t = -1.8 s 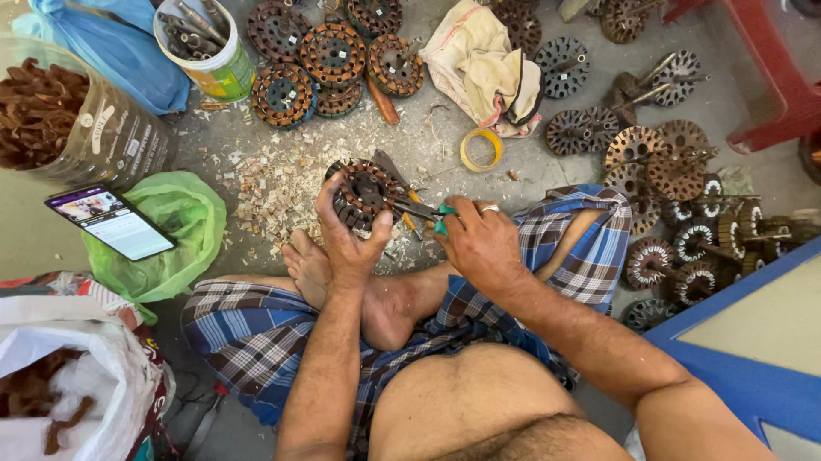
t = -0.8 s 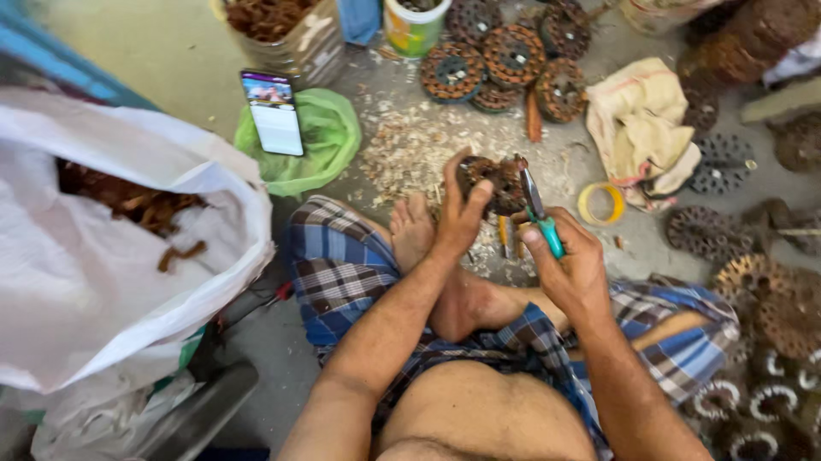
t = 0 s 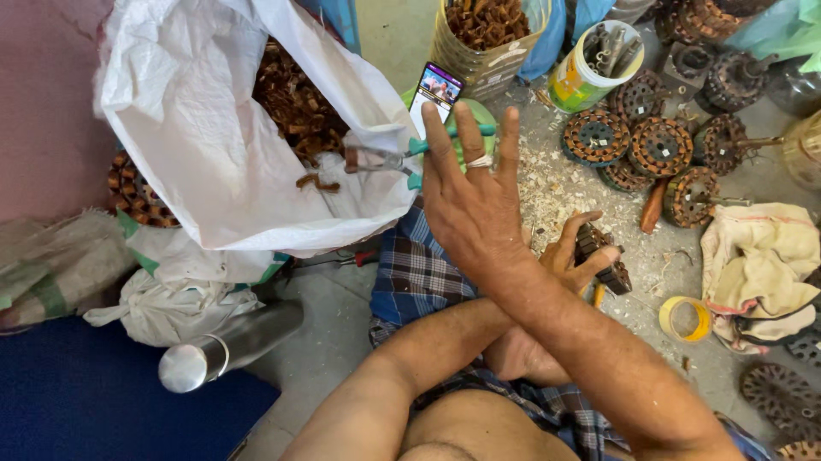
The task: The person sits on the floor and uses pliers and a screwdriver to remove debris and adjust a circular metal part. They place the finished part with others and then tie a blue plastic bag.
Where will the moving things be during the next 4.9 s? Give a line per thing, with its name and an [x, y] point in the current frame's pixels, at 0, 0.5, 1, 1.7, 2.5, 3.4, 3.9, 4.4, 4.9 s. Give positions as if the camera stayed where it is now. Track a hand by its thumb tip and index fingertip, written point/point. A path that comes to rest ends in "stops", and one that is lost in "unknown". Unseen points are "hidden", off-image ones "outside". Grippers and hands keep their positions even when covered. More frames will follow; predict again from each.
round motor stator with cut copper windings: [603, 259] [597, 263] [591, 266] [609, 270] [612, 280] [613, 279] [606, 270] [595, 265] [587, 261]
green-handled needle-nose pliers: [408, 161] [474, 176] [653, 303] [656, 339] [632, 348] [514, 212] [396, 196] [468, 178] [617, 233]
small copper wire clump: [351, 159] [373, 199] hidden hidden hidden hidden hidden hidden hidden
small copper wire clump: hidden hidden hidden hidden hidden [425, 196] [352, 200] [425, 179] [392, 171]
left hand: [613, 254]/[593, 211] [599, 259]/[589, 225] [576, 260]/[582, 226] [598, 273]/[600, 228] [602, 280]/[605, 234] [589, 257]/[585, 222] [604, 264]/[600, 228] [597, 265]/[594, 231] [575, 256]/[580, 227]
right hand: [433, 174]/[439, 153] [508, 194]/[510, 173] [657, 327]/[664, 312] [662, 376]/[672, 361] [620, 354]/[612, 374] [532, 232]/[525, 206] [438, 194]/[430, 165] [504, 181]/[485, 143] [603, 267]/[608, 247]

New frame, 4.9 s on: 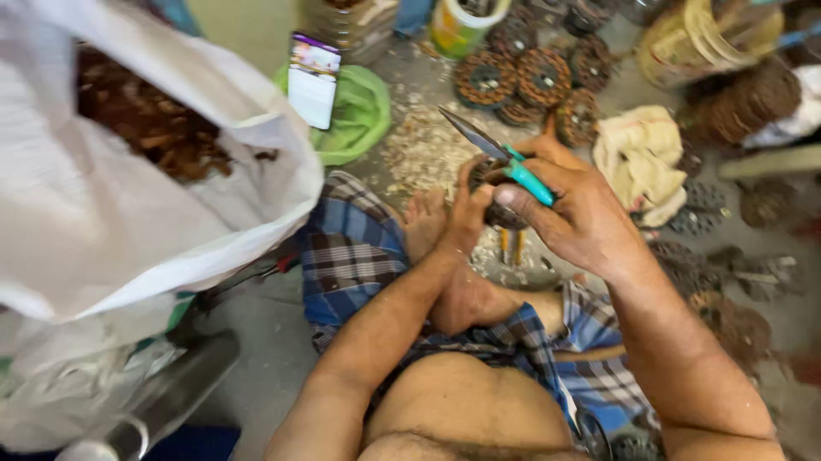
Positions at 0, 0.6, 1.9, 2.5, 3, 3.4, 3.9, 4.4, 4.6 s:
round motor stator with cut copper windings: [498, 192] [524, 203] [485, 188] [509, 200] [494, 193] [515, 207] [514, 193] [503, 190] [506, 190]
green-handled needle-nose pliers: [507, 160] [574, 253] [514, 205] [271, 155] [367, 154] [391, 174] [569, 283] [555, 289] [555, 289]
yellow tape roll: [599, 231] [599, 231] [599, 231] [599, 231] [599, 231] [599, 231] [599, 231] [617, 278] [639, 301]
small copper wire clump: hidden hidden [485, 171] [231, 173] hidden hidden hidden hidden hidden
left hand: [486, 190]/[483, 160] [509, 200]/[508, 163] [497, 188]/[476, 163] [496, 181]/[481, 156] [498, 184]/[482, 158] [468, 176]/[458, 151] [488, 172]/[500, 154] [477, 172]/[492, 156] [480, 170]/[494, 156]
right hand: [502, 199]/[503, 177] [592, 278]/[598, 260] [528, 236]/[525, 206] [316, 167]/[312, 142] [384, 214]/[370, 170] [422, 207]/[411, 181] [577, 296]/[581, 287] [609, 281]/[623, 274] [604, 248]/[631, 238]

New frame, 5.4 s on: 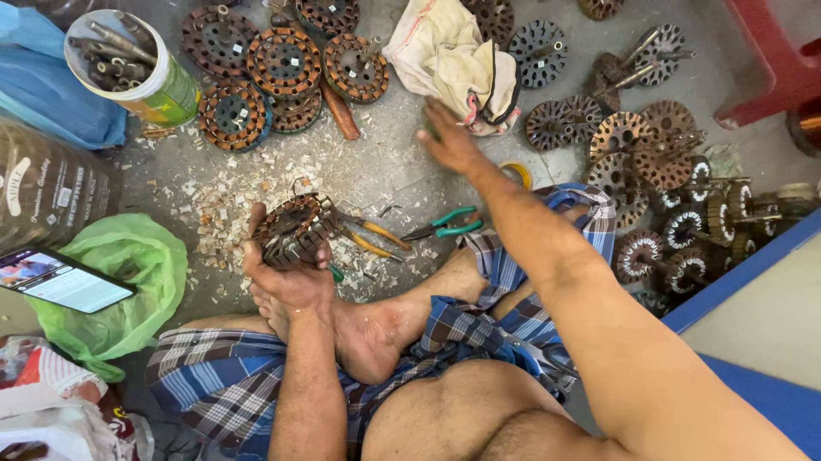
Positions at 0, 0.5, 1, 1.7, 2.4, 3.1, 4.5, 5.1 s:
round motor stator with cut copper windings: [296, 229] [305, 233] [313, 232] [307, 238] [324, 248] [323, 248] [329, 234] [318, 239]
green-handled needle-nose pliers: [444, 224] [444, 224] [444, 224] [418, 230] [415, 231] [423, 198] [430, 197] [429, 190]
cream cloth bag: [453, 64] [468, 56] [463, 48] [442, 58] stops
left hand: [243, 246]/[257, 204] [253, 247]/[265, 206] [266, 241]/[274, 200] [280, 251]/[257, 211] [366, 271]/[279, 217] [363, 268]/[279, 222] [334, 244]/[278, 206] [294, 246]/[267, 210]
right hand: [418, 133]/[424, 102] [421, 106]/[431, 79] [408, 109]/[419, 73] [438, 247]/[426, 223] [423, 233]/[432, 205] [420, 226]/[428, 221] [425, 208]/[426, 224] [454, 215]/[441, 199]

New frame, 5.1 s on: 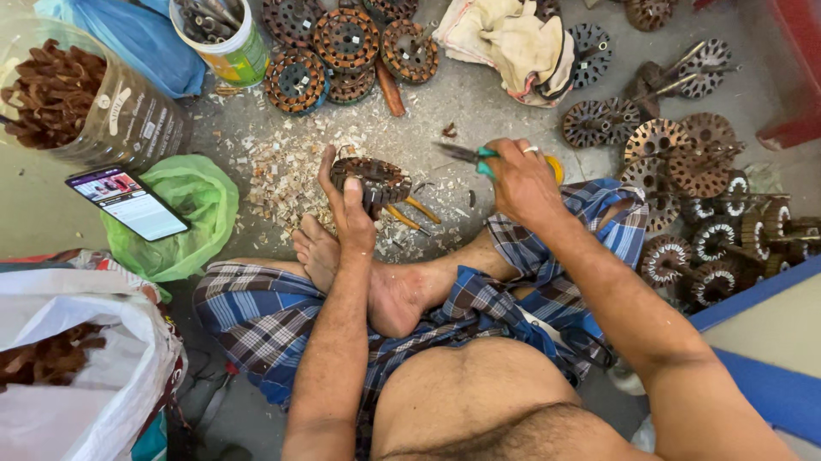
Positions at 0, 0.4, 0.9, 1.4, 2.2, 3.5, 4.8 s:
round motor stator with cut copper windings: [371, 182] [375, 182] [367, 174] [360, 188] [347, 187] hidden [356, 178]
green-handled needle-nose pliers: [476, 158] [450, 186] [427, 192] [431, 209] [481, 138] [429, 130] [439, 139]
small copper wire clump: hidden hidden hidden [395, 196] [450, 137] hidden hidden
left hand: [350, 182]/[329, 149] [359, 184]/[337, 149] [366, 178]/[332, 145] [371, 190]/[330, 151] [324, 188]/[307, 160] [379, 167]/[349, 155] [326, 168]/[321, 155]
right hand: [499, 179]/[488, 164] [472, 200]/[464, 184] [439, 214]/[447, 208] [443, 206]/[440, 229] [493, 146]/[499, 134] [136, 188]/[59, 197] [425, 178]/[440, 168]

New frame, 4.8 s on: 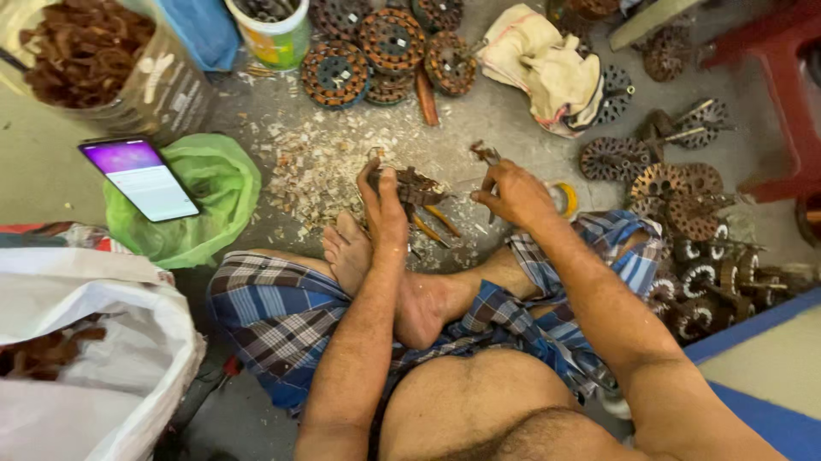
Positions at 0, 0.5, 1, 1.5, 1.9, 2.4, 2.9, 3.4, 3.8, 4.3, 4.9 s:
round motor stator with cut copper windings: [410, 188] [419, 196] [419, 194] [418, 195] [422, 194] [421, 195] [425, 194] [428, 197] [422, 192] stops
green-handled needle-nose pliers: [489, 161] [506, 174] [523, 189] [519, 200] [493, 215] [490, 220] [469, 222] [515, 203] [528, 162] [524, 160] [501, 201]
small copper wire clump: hidden hidden hidden hidden hidden hidden hidden [527, 170] [519, 160] [509, 161] [509, 161]
left hand: [386, 174]/[375, 159] [389, 185]/[392, 157] [390, 185]/[390, 158] [394, 187]/[390, 158] [408, 192]/[395, 155] [408, 192]/[391, 157] [428, 196]/[392, 157] [408, 191]/[393, 158] [410, 185]/[386, 156] [399, 183]/[387, 154] [396, 185]/[386, 156]
right hand: [474, 198]/[490, 190] [506, 199]/[523, 181] [513, 198]/[536, 191] [542, 199]/[539, 219] [492, 237]/[489, 229] [501, 248]/[503, 227] [473, 248]/[489, 236] [518, 211]/[509, 229] [542, 171]/[549, 164] [533, 170]/[542, 156] [533, 229]/[520, 207]

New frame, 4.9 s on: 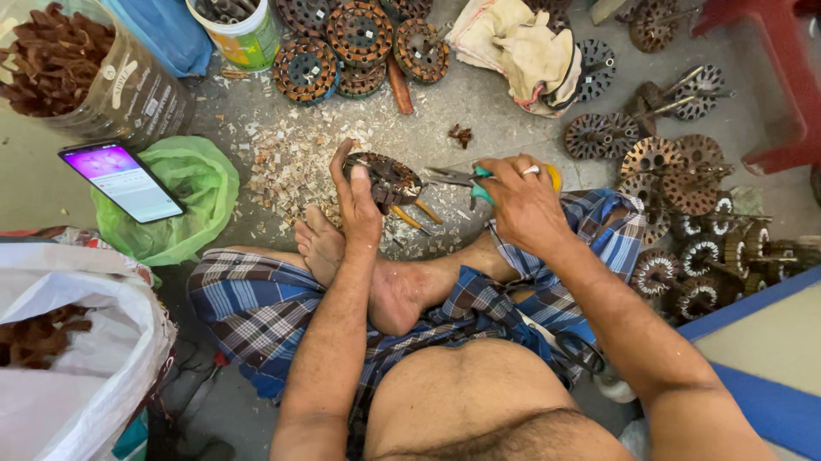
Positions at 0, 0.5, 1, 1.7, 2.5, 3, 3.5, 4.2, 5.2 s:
round motor stator with cut copper windings: [382, 181] [387, 179] [388, 184] [380, 177] [384, 176] [390, 184] [384, 184] [391, 187] [415, 207]
green-handled needle-nose pliers: [468, 181] [448, 200] [443, 220] [495, 146] [501, 143] [509, 149] [457, 199] [465, 235] [465, 221]
small copper wire clump: hidden hidden [420, 199] [472, 138] stops
left hand: [357, 171]/[348, 144] [381, 180]/[353, 148] [368, 183]/[354, 148] [369, 175]/[342, 146] [375, 175]/[349, 143] [380, 181]/[360, 145] [377, 185]/[353, 148] [388, 195]/[357, 151] [430, 226]/[414, 168]
right hand: [498, 205]/[484, 185] [459, 227]/[467, 212] [454, 211]/[459, 237] [508, 158]/[511, 149] [516, 176]/[517, 158] [522, 171]/[524, 155] [486, 225]/[472, 201] [476, 232]/[463, 258] [481, 244]/[496, 224]

